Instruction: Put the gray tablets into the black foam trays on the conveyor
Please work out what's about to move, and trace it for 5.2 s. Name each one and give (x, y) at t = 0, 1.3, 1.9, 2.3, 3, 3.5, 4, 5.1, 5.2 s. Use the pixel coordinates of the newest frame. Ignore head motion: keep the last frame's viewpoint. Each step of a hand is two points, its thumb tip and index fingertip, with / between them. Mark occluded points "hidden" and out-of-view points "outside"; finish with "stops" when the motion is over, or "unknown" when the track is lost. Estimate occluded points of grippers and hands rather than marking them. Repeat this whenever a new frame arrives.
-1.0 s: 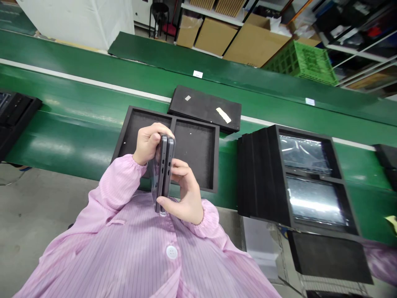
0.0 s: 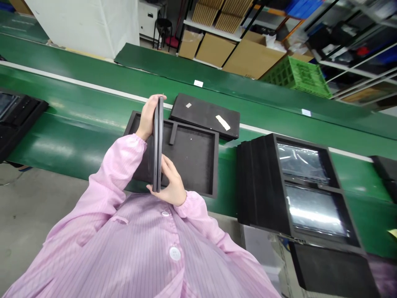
gray tablet: (160, 145) (166, 139) (166, 140) (168, 144) (167, 154) (178, 149) (173, 153) (192, 155) (194, 156)
gray tablet: (156, 145) (160, 139) (160, 141) (161, 146) (159, 155) (166, 151) (164, 152) (173, 156) (174, 156)
left hand: (157, 93)/(164, 103) (165, 96)/(168, 107) (165, 97)/(169, 107) (167, 103)/(172, 111) (152, 117)/(172, 121) (153, 116)/(163, 127) (157, 111)/(163, 128) (175, 120)/(179, 127) (177, 121)/(181, 128)
right hand: (148, 186)/(158, 155) (155, 186)/(163, 149) (154, 186)/(162, 151) (156, 183)/(162, 153) (156, 185)/(161, 155) (154, 179)/(162, 151) (151, 186)/(169, 145) (194, 172)/(181, 155) (196, 170)/(184, 157)

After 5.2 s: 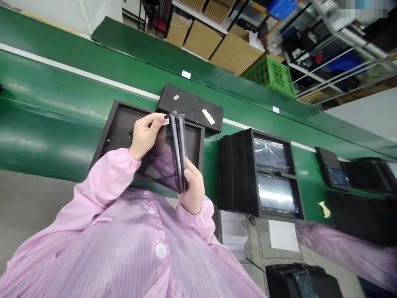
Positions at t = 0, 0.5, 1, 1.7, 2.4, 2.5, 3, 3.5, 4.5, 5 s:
gray tablet: (182, 153) (192, 147) (193, 144) (192, 143) (192, 140) (192, 141) (183, 140) (183, 140) (185, 147) (184, 152)
gray tablet: (161, 154) (168, 149) (169, 146) (169, 144) (172, 143) (172, 144) (168, 142) (167, 143) (166, 150) (166, 155)
left hand: (165, 115)/(169, 122) (173, 114)/(174, 120) (176, 113)/(176, 119) (172, 113)/(172, 118) (172, 113)/(172, 117) (171, 114)/(171, 118) (164, 107)/(164, 116) (161, 108)/(163, 115) (164, 116)/(168, 116) (162, 120)/(168, 118)
right hand: (184, 168)/(171, 155) (196, 158)/(183, 152) (198, 154)/(187, 153) (195, 153)/(186, 152) (196, 149)/(189, 155) (196, 149)/(190, 158) (190, 152)/(175, 152) (191, 154)/(175, 149) (186, 167)/(176, 156) (184, 172)/(176, 159)

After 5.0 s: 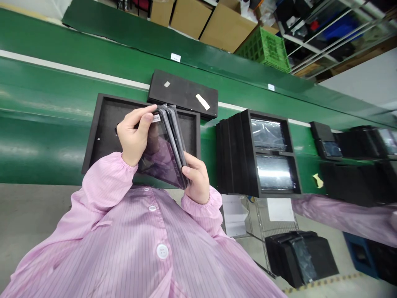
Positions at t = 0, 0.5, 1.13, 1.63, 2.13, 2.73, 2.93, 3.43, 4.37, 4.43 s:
gray tablet: (178, 143) (187, 139) (192, 138) (188, 149) (143, 146) (139, 127) (141, 129) (146, 130) (154, 151) (154, 153)
gray tablet: (158, 149) (161, 144) (165, 142) (161, 158) (138, 151) (131, 132) (133, 132) (138, 135) (145, 155) (145, 158)
left hand: (149, 111)/(157, 108) (163, 108)/(168, 108) (171, 107)/(175, 107) (155, 130)/(166, 121) (88, 88)/(116, 104) (109, 66)/(133, 85) (109, 62)/(136, 86) (125, 58)/(144, 88) (148, 153)/(142, 99) (150, 157)/(145, 100)

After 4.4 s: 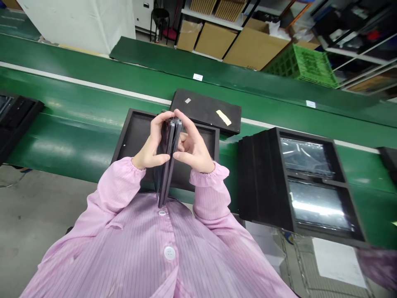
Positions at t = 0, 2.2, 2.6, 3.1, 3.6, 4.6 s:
gray tablet: (172, 160) (162, 142) (164, 147) (161, 145) (161, 146) (221, 152)
gray tablet: (164, 162) hidden hidden hidden hidden (147, 144)
clear plastic back film: hidden (162, 140) (164, 147) (119, 179) (130, 150) (221, 152)
left hand: (169, 162)/(170, 116) (157, 175)/(156, 162) (157, 174)/(157, 164) (156, 171)/(157, 163) (154, 172)/(156, 167) (144, 158)/(143, 154)
right hand: (170, 153)/(171, 114) (183, 131)/(177, 142) (185, 146)/(184, 149) (121, 210)/(125, 212) (155, 182)/(157, 183) (237, 165)/(237, 163)

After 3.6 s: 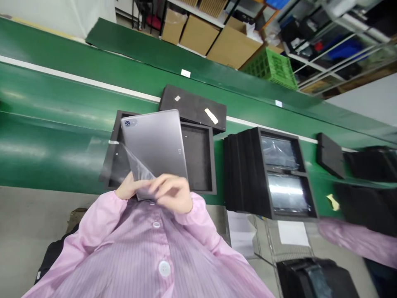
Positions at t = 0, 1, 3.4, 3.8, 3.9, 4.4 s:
gray tablet: (156, 151) (216, 155) (189, 155) stops
gray tablet: hidden (137, 148) (149, 152) (157, 156) (164, 152) (142, 148)
clear plastic back film: (124, 164) (217, 155) hidden hidden hidden hidden
left hand: (151, 181)/(152, 174) (138, 166)/(135, 159) (125, 181)/(132, 169) (129, 172)/(134, 168) (130, 168)/(138, 163) (129, 160)/(130, 151)
right hand: (157, 201)/(159, 200) (234, 169)/(232, 165) (171, 158)/(170, 153) (164, 162)/(164, 157) (171, 159)/(170, 154) (148, 168)/(144, 155)

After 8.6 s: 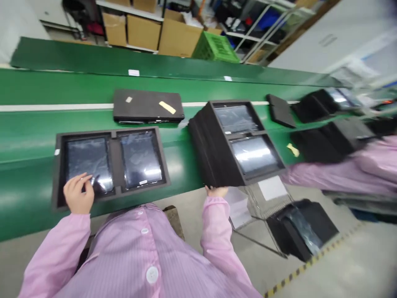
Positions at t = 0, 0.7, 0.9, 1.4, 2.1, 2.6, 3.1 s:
clear plastic screen film: (88, 167) (89, 169) (90, 167) (93, 166) (88, 163) (90, 162) (86, 197)
left hand: (88, 181)/(91, 177) (77, 208)/(78, 200) (73, 204)/(75, 196) (74, 200)/(85, 181) (63, 198)/(67, 198) (77, 207)/(80, 201) (79, 208)/(86, 197)
right hand: (211, 170)/(211, 168) (105, 148)/(102, 140) (102, 148)/(102, 137) (105, 150)/(103, 138) (106, 176)/(107, 174) (93, 173)/(98, 163) (97, 190)/(102, 198)

